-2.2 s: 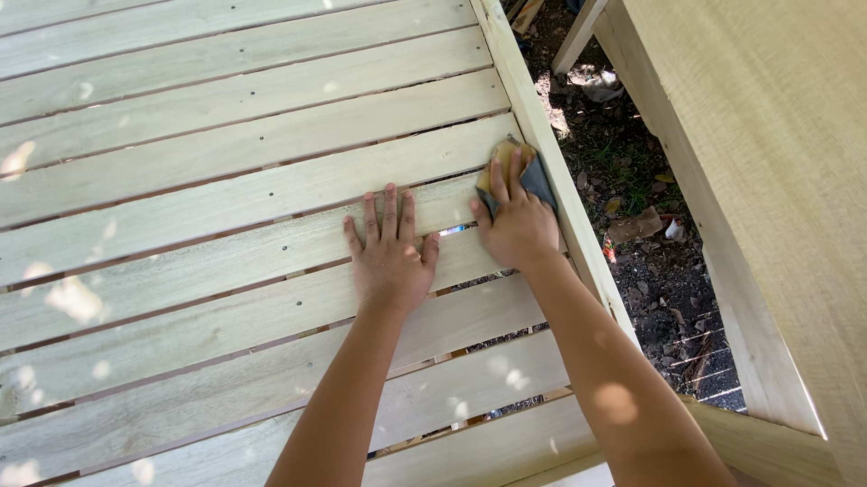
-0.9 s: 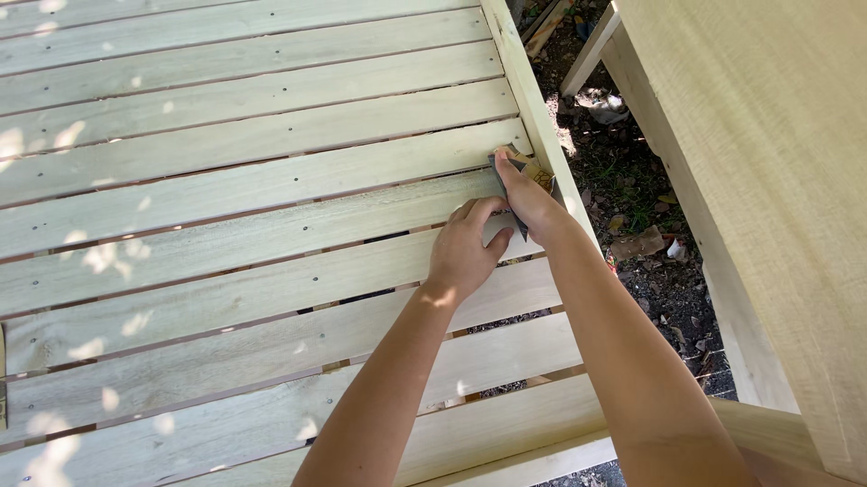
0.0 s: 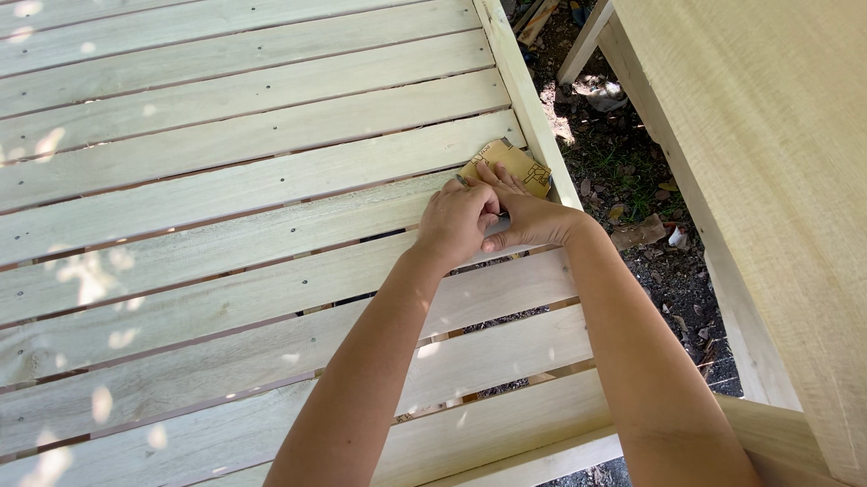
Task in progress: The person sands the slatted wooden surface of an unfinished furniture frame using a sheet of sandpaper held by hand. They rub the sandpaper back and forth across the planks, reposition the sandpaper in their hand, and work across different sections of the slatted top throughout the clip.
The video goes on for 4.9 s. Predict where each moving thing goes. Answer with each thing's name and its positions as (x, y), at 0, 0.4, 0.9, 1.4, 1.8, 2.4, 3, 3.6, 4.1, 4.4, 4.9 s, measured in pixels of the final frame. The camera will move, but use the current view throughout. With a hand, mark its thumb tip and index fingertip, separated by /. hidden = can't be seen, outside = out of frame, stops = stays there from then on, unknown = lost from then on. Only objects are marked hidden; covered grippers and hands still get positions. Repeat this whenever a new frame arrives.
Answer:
folded tan and dark gray sandpaper: (507, 176) (509, 177) (518, 228) (526, 252) (499, 148) (459, 198) (505, 245) (520, 210) (491, 123) (522, 233) (498, 144)
left hand: (492, 217)/(489, 215) (493, 222)/(497, 201) (435, 222)/(418, 188) (436, 218)/(415, 180) (435, 216)/(408, 175) (434, 234)/(436, 191) (447, 232)/(426, 193) (450, 216)/(423, 176) (452, 207)/(421, 167) stops
right hand: (483, 258)/(473, 174) (473, 226)/(464, 179) (473, 252)/(477, 209) (486, 287)/(478, 247) (461, 165)/(474, 125) (462, 250)/(456, 208) (488, 283)/(493, 232) (487, 244)/(496, 204) (460, 145)/(467, 109) (492, 264)/(501, 220) (467, 169)/(477, 130)

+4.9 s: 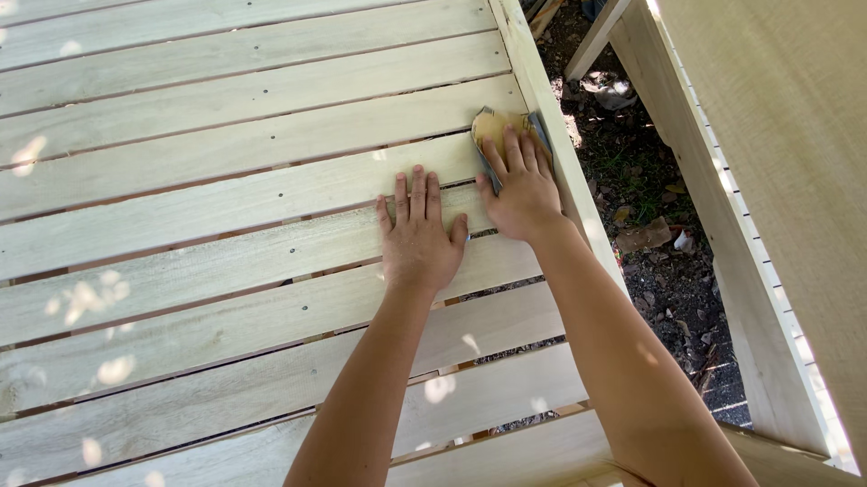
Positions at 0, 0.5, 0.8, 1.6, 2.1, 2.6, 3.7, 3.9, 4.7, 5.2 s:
folded tan and dark gray sandpaper: (509, 149) (505, 135) (521, 188) (527, 207) (522, 180) (510, 137) (526, 191) (521, 176) (523, 208) (537, 233)
left hand: (461, 217)/(429, 173) (460, 220)/(428, 175) (462, 216)/(430, 173) (465, 218)/(432, 174) (463, 218)/(432, 174) (460, 219)/(429, 174) (461, 218)/(432, 174) (473, 231)/(481, 178) (457, 231)/(438, 194) (465, 224)/(446, 190)
right hand: (476, 175)/(487, 133) (466, 156)/(473, 117) (495, 221)/(483, 184) (500, 249)/(504, 206) (484, 207)/(496, 156) (466, 159)/(472, 119) (500, 219)/(502, 192) (485, 200)/(487, 169) (491, 246)/(497, 204) (501, 265)/(509, 216)

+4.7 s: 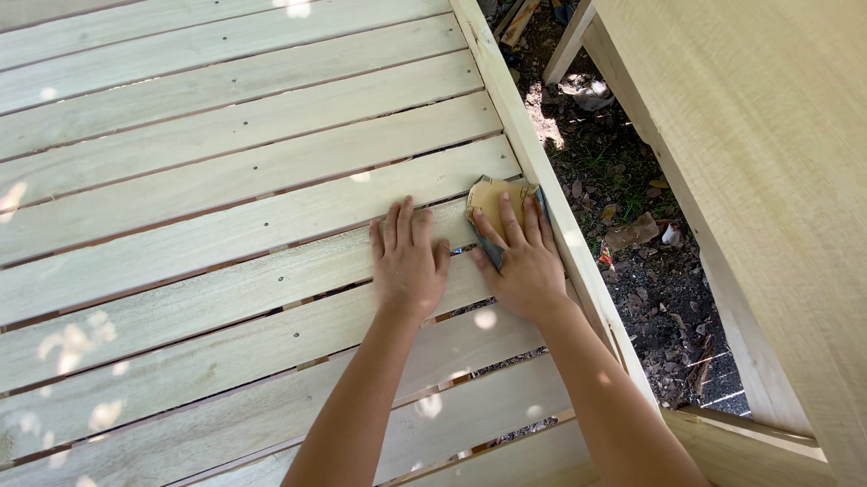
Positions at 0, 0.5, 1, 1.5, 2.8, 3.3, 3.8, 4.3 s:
folded tan and dark gray sandpaper: (507, 216) (522, 240) (495, 160) (489, 142) (498, 166) (494, 259) (475, 163) (463, 160)
left hand: (445, 243)/(424, 208) (451, 236)/(431, 204) (450, 230)/(420, 190) (452, 221)/(421, 180) (454, 221)/(421, 181) (430, 234)/(406, 196) (411, 240)/(377, 200) unknown
right hand: (479, 256)/(482, 214) (489, 273)/(494, 225) (462, 186)/(464, 146) (454, 158)/(469, 120) (461, 185)/(482, 142) (456, 289)/(463, 237) (431, 189)/(446, 144) (419, 184)/(433, 136)

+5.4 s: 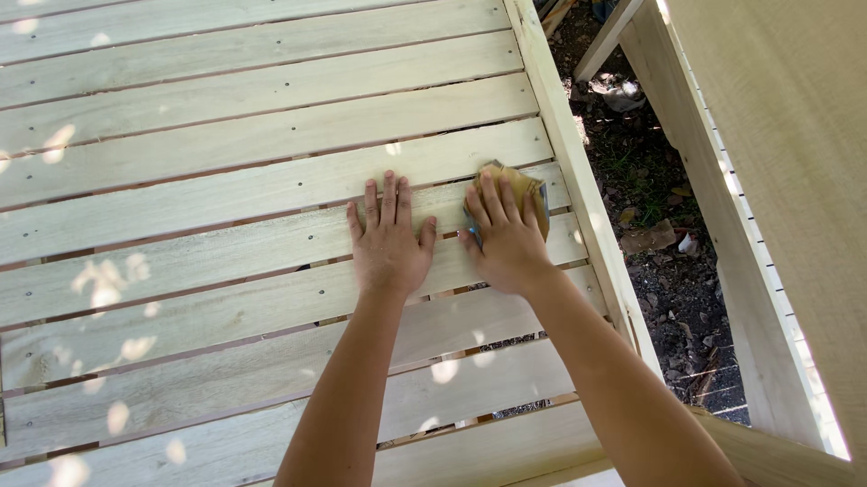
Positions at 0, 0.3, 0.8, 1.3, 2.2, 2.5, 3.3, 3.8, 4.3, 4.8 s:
folded tan and dark gray sandpaper: (508, 204) (507, 189) (512, 229) (480, 123) (484, 163) (499, 238) (499, 249) (476, 131) (490, 194) (496, 218)
right hand: (460, 228)/(470, 180) (461, 210)/(479, 163) (465, 260)/(478, 208) (430, 140)/(448, 96) (435, 188)/(448, 141) (456, 274)/(466, 223) (455, 288)/(463, 235) (430, 155)/(444, 110) (446, 224)/(456, 174) (454, 254)/(461, 205)

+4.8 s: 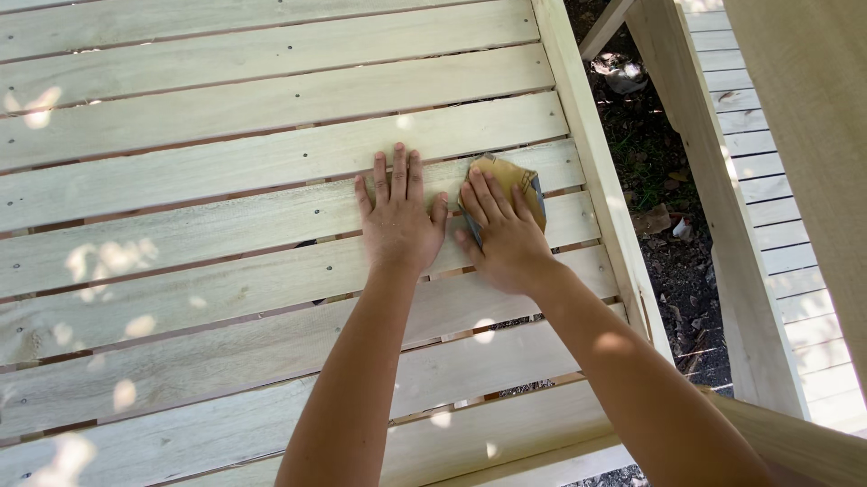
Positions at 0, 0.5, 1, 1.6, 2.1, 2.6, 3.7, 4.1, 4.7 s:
folded tan and dark gray sandpaper: (503, 196) (490, 95) (486, 198) (457, 183) (439, 186) (454, 215) (461, 195) (456, 198) (448, 214)
left hand: (442, 195)/(412, 153) (440, 199)/(410, 156) (453, 215)/(424, 150) (449, 195)/(436, 202) (476, 225)/(477, 187) (478, 266)/(494, 226) (511, 217)/(500, 172) (500, 229)/(494, 186) (453, 271)/(462, 261)
right hand: (458, 233)/(466, 182) (437, 110)/(453, 65) (488, 207)/(491, 206) (510, 148)/(486, 168) (551, 183)/(595, 146) (542, 173)/(588, 132) (532, 165)/(584, 119) (531, 161)/(585, 117) (495, 260)/(470, 214)

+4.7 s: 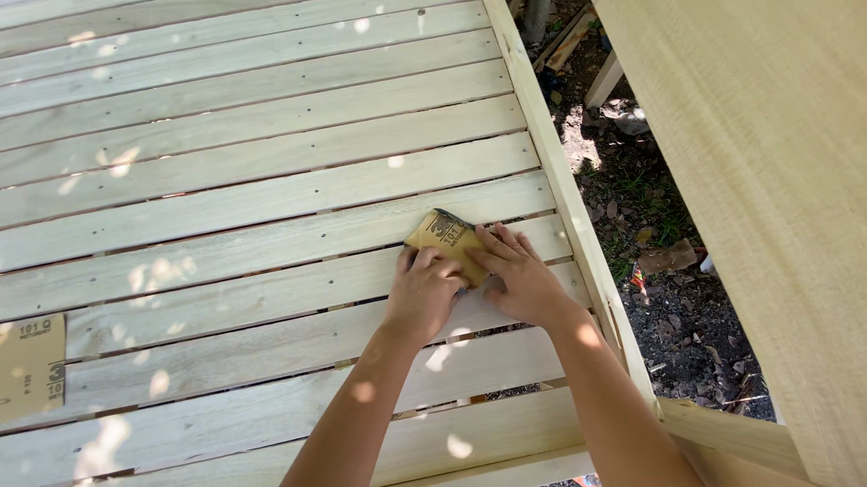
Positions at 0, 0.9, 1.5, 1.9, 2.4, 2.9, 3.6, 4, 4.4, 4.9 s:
folded tan and dark gray sandpaper: (450, 246) (470, 177) (494, 174) (511, 243) (513, 247) (520, 262) (535, 236) (538, 227) (544, 228) (553, 262)
left hand: (455, 298)/(465, 289) (414, 246)/(388, 212) (439, 225)/(421, 194) (438, 225)/(420, 193) (438, 227)/(420, 195) (438, 226)/(420, 192) (437, 227)/(419, 193) (440, 229)/(421, 195) (449, 227)/(429, 191) (452, 215)/(436, 181)
right hand: (494, 288)/(471, 245) (430, 190)/(444, 150) (456, 187)/(458, 154) (467, 262)/(464, 223) (476, 268)/(472, 234) (475, 270)/(474, 233) (493, 250)/(503, 214) (492, 235)/(513, 197) (493, 229)/(511, 191) (496, 261)/(516, 217)

